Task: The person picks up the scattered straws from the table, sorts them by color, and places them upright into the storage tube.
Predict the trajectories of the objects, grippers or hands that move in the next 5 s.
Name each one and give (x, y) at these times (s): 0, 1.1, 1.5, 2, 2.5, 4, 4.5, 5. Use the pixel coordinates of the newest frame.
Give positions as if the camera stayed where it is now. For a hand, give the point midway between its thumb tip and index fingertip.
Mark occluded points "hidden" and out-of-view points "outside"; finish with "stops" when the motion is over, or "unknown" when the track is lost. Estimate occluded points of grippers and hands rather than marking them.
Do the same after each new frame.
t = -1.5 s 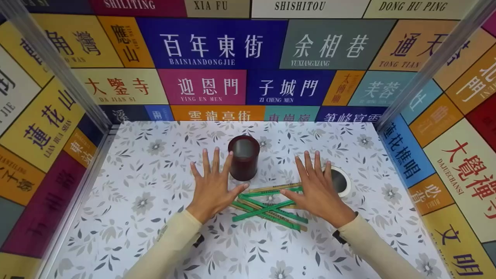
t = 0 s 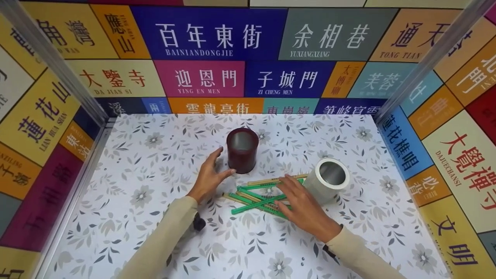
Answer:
green wrapped straw: (263, 202) (262, 202) (264, 202) (272, 182) (279, 161) (263, 138) (253, 145) (253, 145)
left hand: (233, 154) (241, 147) stops
right hand: (280, 189) (273, 196) (275, 198) (281, 185) (282, 165) (260, 139) (263, 150) (269, 177)

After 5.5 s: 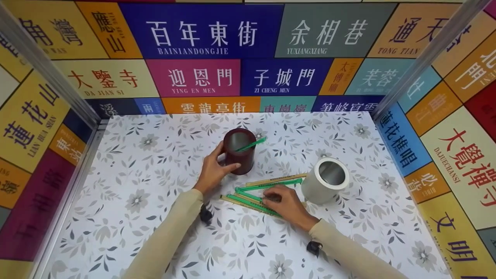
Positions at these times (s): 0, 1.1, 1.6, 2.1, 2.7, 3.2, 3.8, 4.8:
green wrapped straw: (266, 201) (270, 200) (278, 182) (285, 152) (286, 126) (272, 124) (258, 136) (253, 142)
right hand: (267, 194) (269, 195) (280, 176) (289, 149) (292, 121) (278, 120) (265, 134) (269, 171)

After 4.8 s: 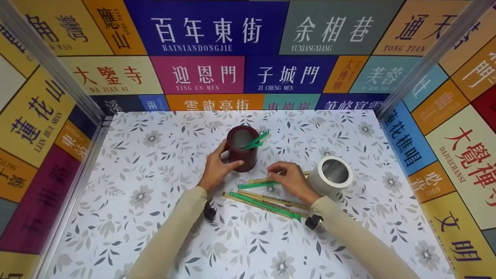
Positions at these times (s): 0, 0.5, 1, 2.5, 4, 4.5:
green wrapped straw: (270, 183) (270, 183) (271, 184) (280, 156) (271, 128) (255, 140)
right hand: (273, 168) (275, 178) (272, 182) (284, 155) (273, 127) (270, 141)

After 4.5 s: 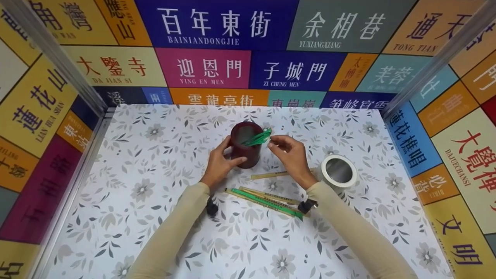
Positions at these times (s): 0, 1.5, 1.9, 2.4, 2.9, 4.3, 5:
green wrapped straw: (267, 202) (267, 202) (267, 203) (267, 202) (266, 201) (290, 158) (303, 122)
right hand: (275, 138) (276, 193) (275, 199) (274, 201) (274, 199) (294, 163) (298, 127)

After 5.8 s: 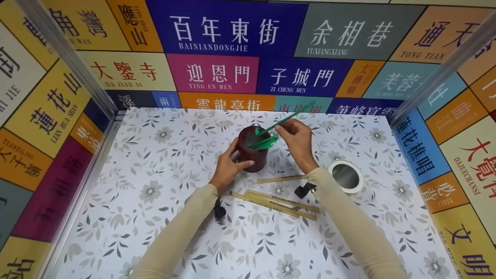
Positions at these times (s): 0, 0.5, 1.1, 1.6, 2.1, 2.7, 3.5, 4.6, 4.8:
green wrapped straw: (286, 119) (280, 126) (268, 139) stops
left hand: (250, 145) (251, 145) (251, 145) (251, 145) (250, 146) (251, 145) (249, 146) (270, 203) (269, 202)
right hand: (281, 124) (277, 128) (276, 134) (291, 135) (324, 142) (356, 160) (350, 181) stops

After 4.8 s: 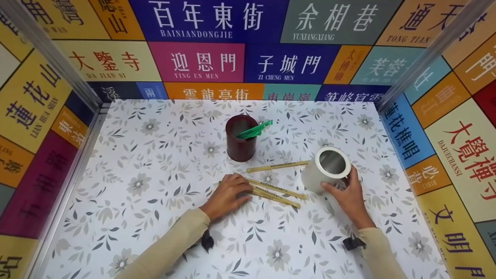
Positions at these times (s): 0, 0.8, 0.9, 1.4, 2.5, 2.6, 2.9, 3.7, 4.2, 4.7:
yellow wrapped straw: (255, 194) (255, 197) (256, 199) (265, 179) (312, 141) (313, 138) (318, 135) (320, 156) stops
left hand: (258, 191) (256, 193) (256, 194) (263, 179) (315, 147) (318, 143) (324, 141) (325, 155) (304, 159) (290, 160)

